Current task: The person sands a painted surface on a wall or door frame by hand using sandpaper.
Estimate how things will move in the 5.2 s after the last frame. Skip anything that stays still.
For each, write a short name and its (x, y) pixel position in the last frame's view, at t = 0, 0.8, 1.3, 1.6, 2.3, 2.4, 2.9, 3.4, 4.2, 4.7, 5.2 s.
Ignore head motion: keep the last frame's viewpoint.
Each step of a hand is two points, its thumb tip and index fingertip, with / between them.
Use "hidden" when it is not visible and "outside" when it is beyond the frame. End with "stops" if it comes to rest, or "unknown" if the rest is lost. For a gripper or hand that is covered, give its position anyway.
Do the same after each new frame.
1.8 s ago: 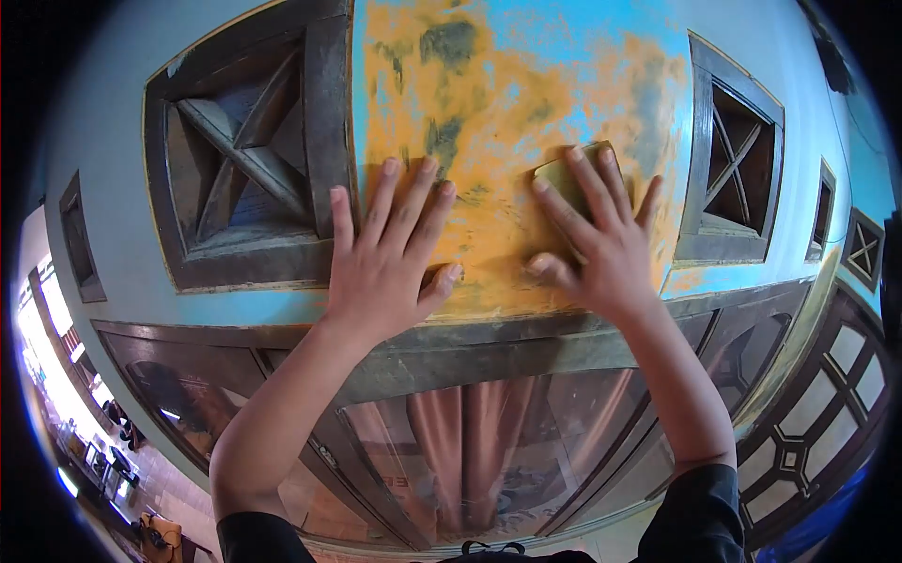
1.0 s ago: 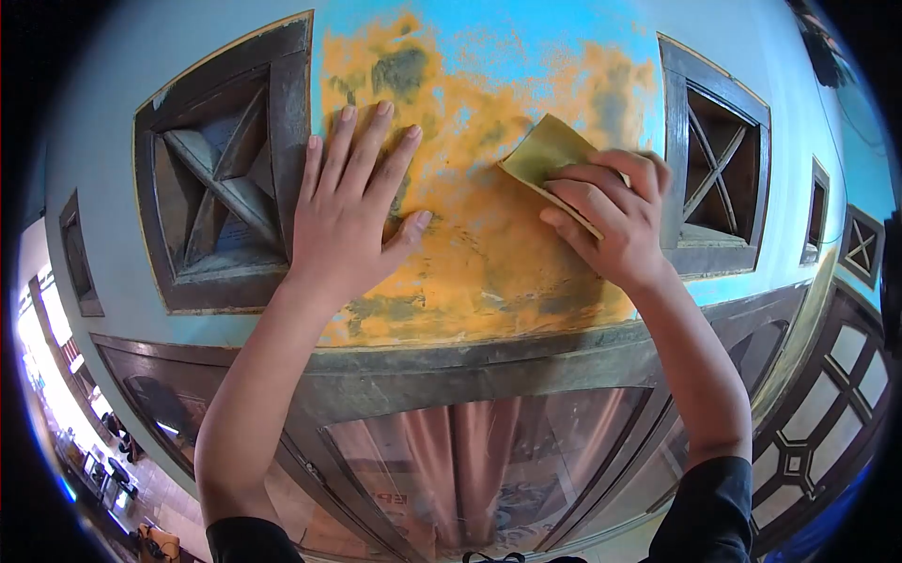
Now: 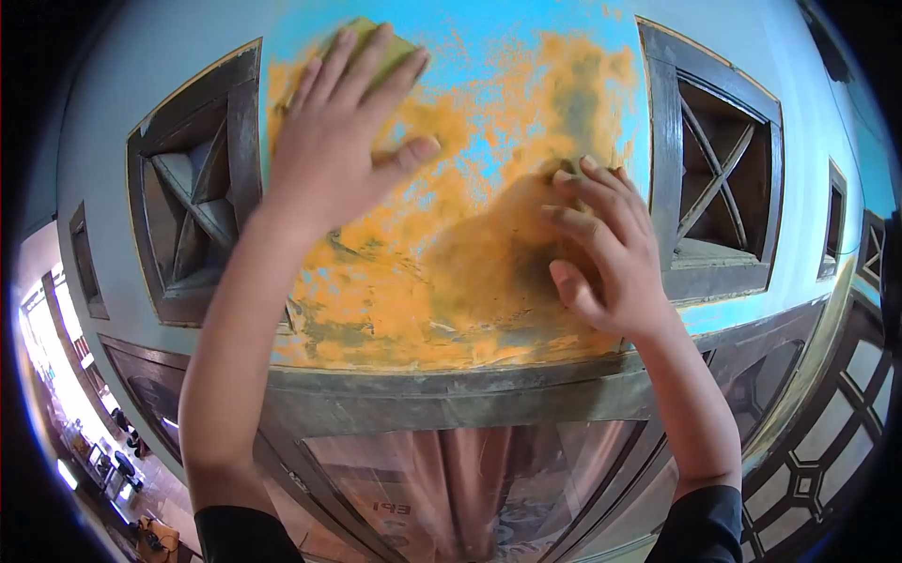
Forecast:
olive-green sandpaper sheet: (359, 73) (384, 58) (467, 85) (363, 14) (497, 78) hidden hidden hidden (377, 115) (391, 87) (388, 123)
left hand: (436, 158)/(429, 62) (457, 133)/(450, 50) (507, 180)/(524, 93) (427, 64)/outside (521, 140)/(551, 63) (459, 58)/outside (513, 42)/outside (525, 74)/outside (419, 205)/(436, 113) (437, 150)/(443, 80) (459, 239)/(464, 137)
right hand: (565, 261)/(551, 216) (594, 216)/(595, 152) (604, 193)/(604, 129) (568, 89)/(564, 31) (597, 92)/(597, 42) (589, 90)/(583, 40) (596, 83)/(592, 35) (604, 90)/(607, 39) (554, 126)/(538, 68) (576, 121)/(564, 68) (575, 131)/(573, 78)

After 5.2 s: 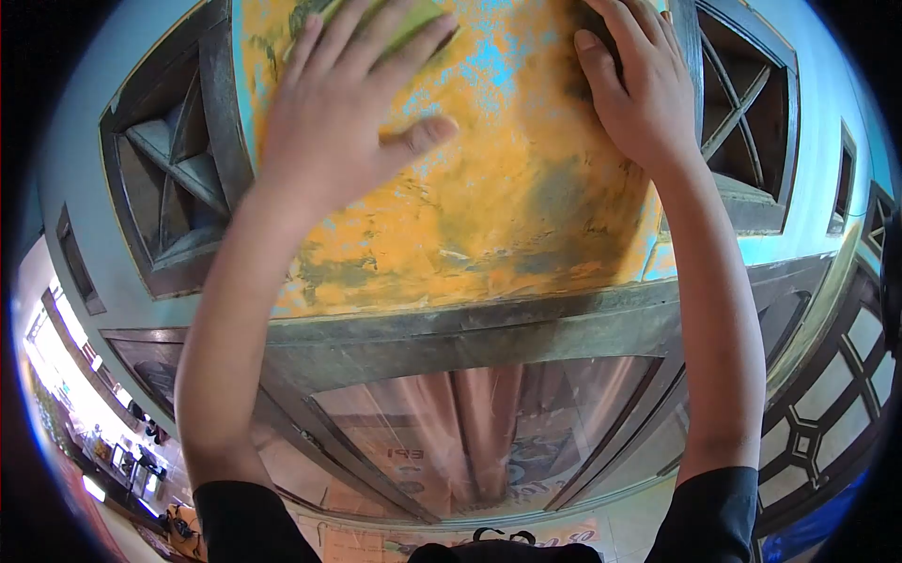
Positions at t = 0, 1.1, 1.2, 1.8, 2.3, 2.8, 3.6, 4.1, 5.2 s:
olive-green sandpaper sheet: (381, 31) (342, 189) (365, 230) (336, 233) (358, 283) (326, 248) (308, 231) (353, 298) (360, 298)
left hand: (469, 154)/(471, 42) (437, 274)/(404, 181) (445, 295)/(408, 208) (423, 274)/(374, 200) (438, 316)/(382, 251) (412, 283)/(345, 215) (404, 272)/(330, 202) (434, 344)/(379, 277) (426, 343)/(379, 264)
right hand: (597, 38)/outside (591, 184)/(594, 122) (580, 226)/(598, 166) (540, 305)/(580, 245) unknown

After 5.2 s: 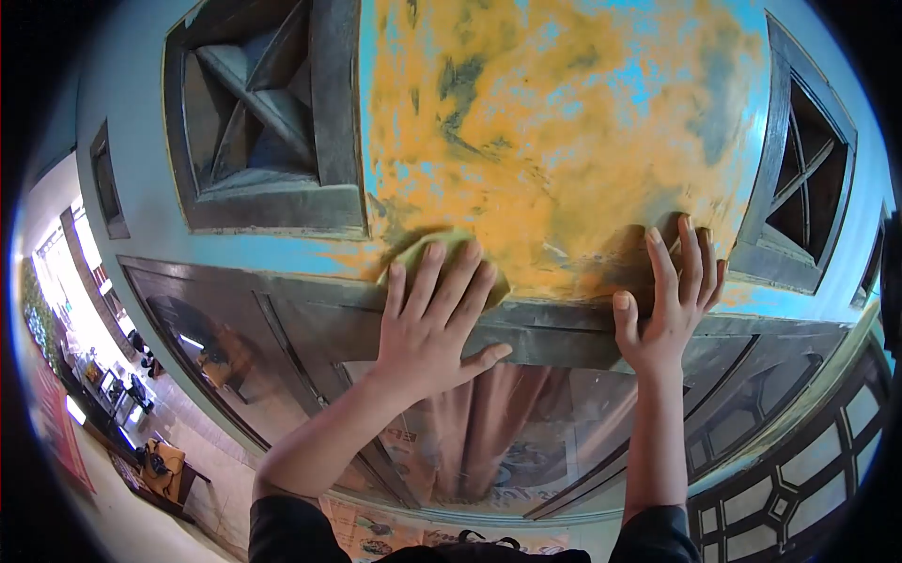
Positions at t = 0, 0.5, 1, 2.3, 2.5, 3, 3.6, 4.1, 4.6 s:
olive-green sandpaper sheet: (443, 273) (391, 155) (466, 226) (500, 208) (448, 159) (449, 259) (338, 292) (267, 261) hidden
left hand: (499, 331)/(472, 243) (477, 228)/(426, 124) (531, 312)/(516, 219) (556, 298)/(543, 186) (545, 250)/(502, 139) (514, 332)/(488, 244) (396, 326)/(341, 265) (322, 292)/(278, 241) unknown
right hand: (623, 283)/(649, 235) (623, 277)/(648, 232) (622, 279)/(645, 233) (626, 280)/(648, 233) (626, 278)/(648, 233) (627, 276)/(648, 231) (604, 299)/(645, 256) (547, 325)/(615, 282) (526, 328)/(597, 288)

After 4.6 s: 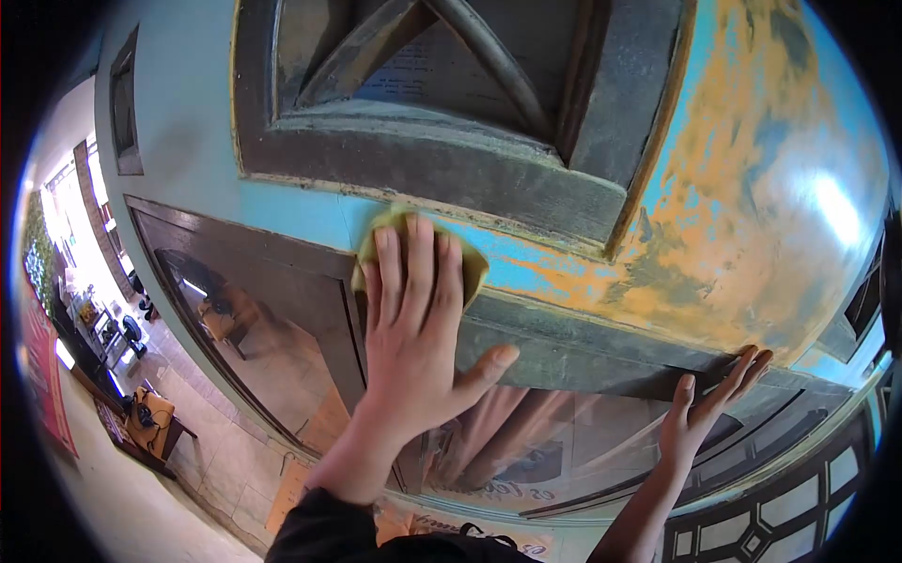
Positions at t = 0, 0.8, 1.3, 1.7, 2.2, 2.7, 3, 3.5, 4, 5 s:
olive-green sandpaper sheet: hidden hidden (510, 285) (548, 266) (535, 309) (537, 265) (543, 260) (556, 266) (568, 273) (592, 249)
right hand: (691, 374)/(756, 347) (685, 380)/(750, 350) (678, 385)/(745, 354) (675, 389)/(740, 353) (675, 392)/(734, 354) unknown

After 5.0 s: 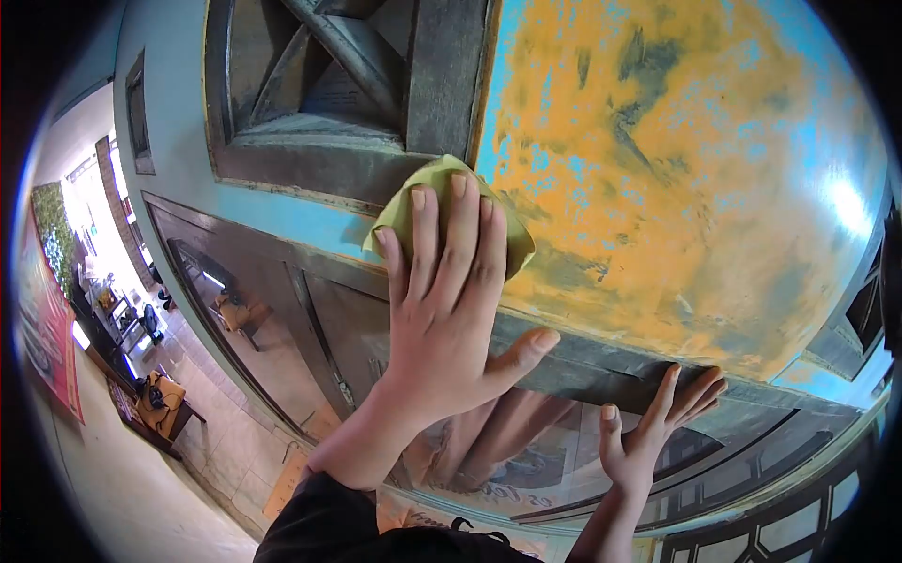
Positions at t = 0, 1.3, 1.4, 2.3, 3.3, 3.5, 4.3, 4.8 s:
olive-green sandpaper sheet: (448, 225) (446, 301) (433, 297) (332, 260) (405, 272) (555, 296) (817, 171) (780, 210)
left hand: (549, 339)/(478, 214) (529, 374)/(472, 279) unknown

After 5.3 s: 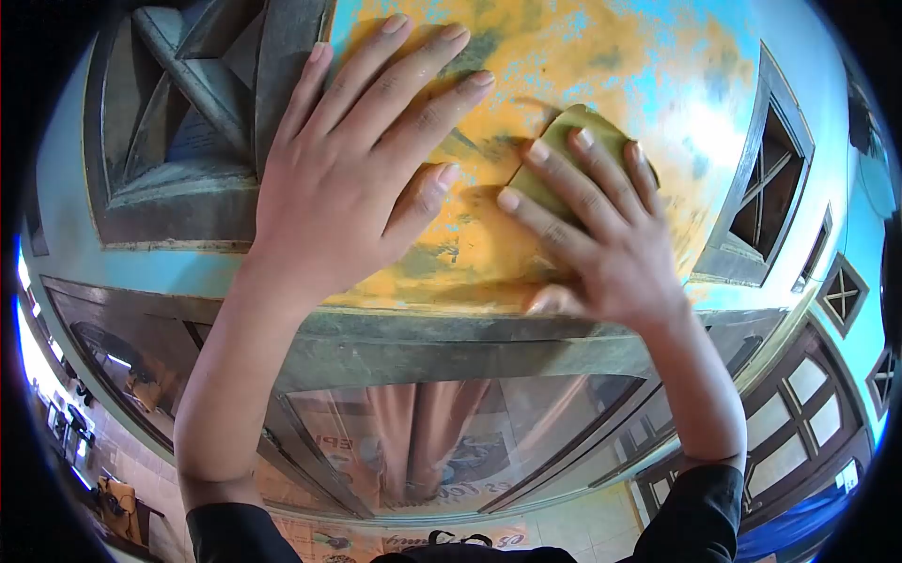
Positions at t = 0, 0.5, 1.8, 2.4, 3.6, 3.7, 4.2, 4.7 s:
olive-green sandpaper sheet: (579, 173) (632, 126) (582, 302) (592, 316) (624, 308) (614, 321) (602, 297) (573, 291)
left hand: (438, 162)/(472, 82) (437, 165)/(470, 84) (459, 169)/(483, 83) (488, 205)/(499, 98) (518, 285)/(537, 208) (492, 309)/(502, 234) (387, 339)/(351, 276) (379, 345)/(348, 289)
right hand: (517, 300)/(514, 184) (565, 231)/(577, 109) (519, 369)/(532, 298) (532, 369)/(554, 308) (549, 343)/(586, 292) (542, 353)/(577, 303) (526, 346)/(552, 290) (502, 340)/(520, 282)

